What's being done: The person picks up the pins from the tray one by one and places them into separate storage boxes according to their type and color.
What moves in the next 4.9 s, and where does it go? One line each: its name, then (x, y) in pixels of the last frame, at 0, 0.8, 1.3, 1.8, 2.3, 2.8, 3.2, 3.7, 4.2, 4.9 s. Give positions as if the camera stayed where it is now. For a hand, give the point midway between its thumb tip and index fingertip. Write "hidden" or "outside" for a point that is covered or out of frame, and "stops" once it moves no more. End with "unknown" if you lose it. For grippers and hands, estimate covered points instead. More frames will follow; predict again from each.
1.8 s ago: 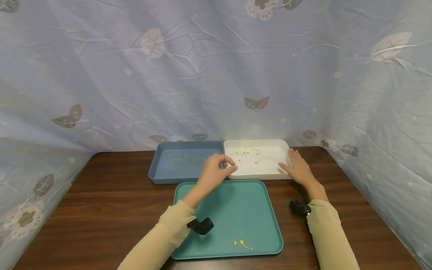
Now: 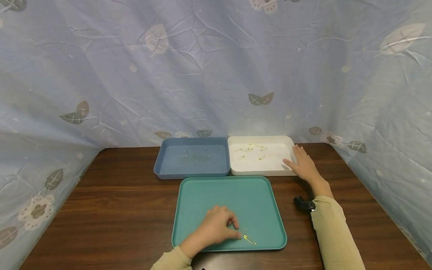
gold safety pin: (242, 232) (239, 229) (239, 224) (242, 208) (246, 194) (251, 179) (254, 168) (253, 155) (255, 148) hidden
left hand: (239, 233) (231, 228) (231, 223) (235, 208) (241, 193) (246, 178) (249, 166) (248, 152) (250, 146) (254, 143)

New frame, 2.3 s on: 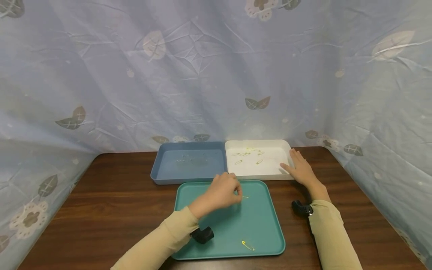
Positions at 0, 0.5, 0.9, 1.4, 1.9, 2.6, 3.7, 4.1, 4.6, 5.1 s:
gold safety pin: (244, 198) (248, 183) (251, 172) (250, 158) (252, 152) hidden (250, 162) stops
left hand: (239, 197) (244, 182) (246, 170) (245, 155) (247, 150) (251, 147) (244, 163) (242, 174) (240, 189) (240, 207)

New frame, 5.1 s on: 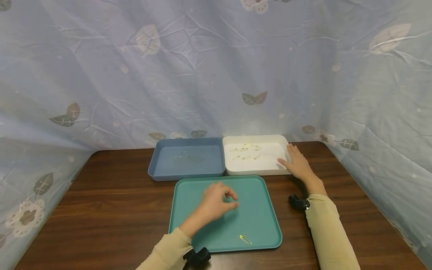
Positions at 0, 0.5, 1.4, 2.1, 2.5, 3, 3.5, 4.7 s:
gold safety pin: (246, 240) (246, 240) (246, 240) (245, 240) (244, 230) (245, 210) (247, 185) (254, 145)
left hand: (237, 202) (242, 221) (242, 238) (240, 238) (238, 227) (240, 208) (243, 184) (250, 144)

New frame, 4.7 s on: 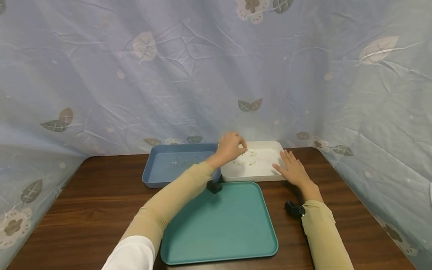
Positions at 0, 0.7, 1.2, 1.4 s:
left hand: (245, 150) (254, 143) (259, 144) unknown

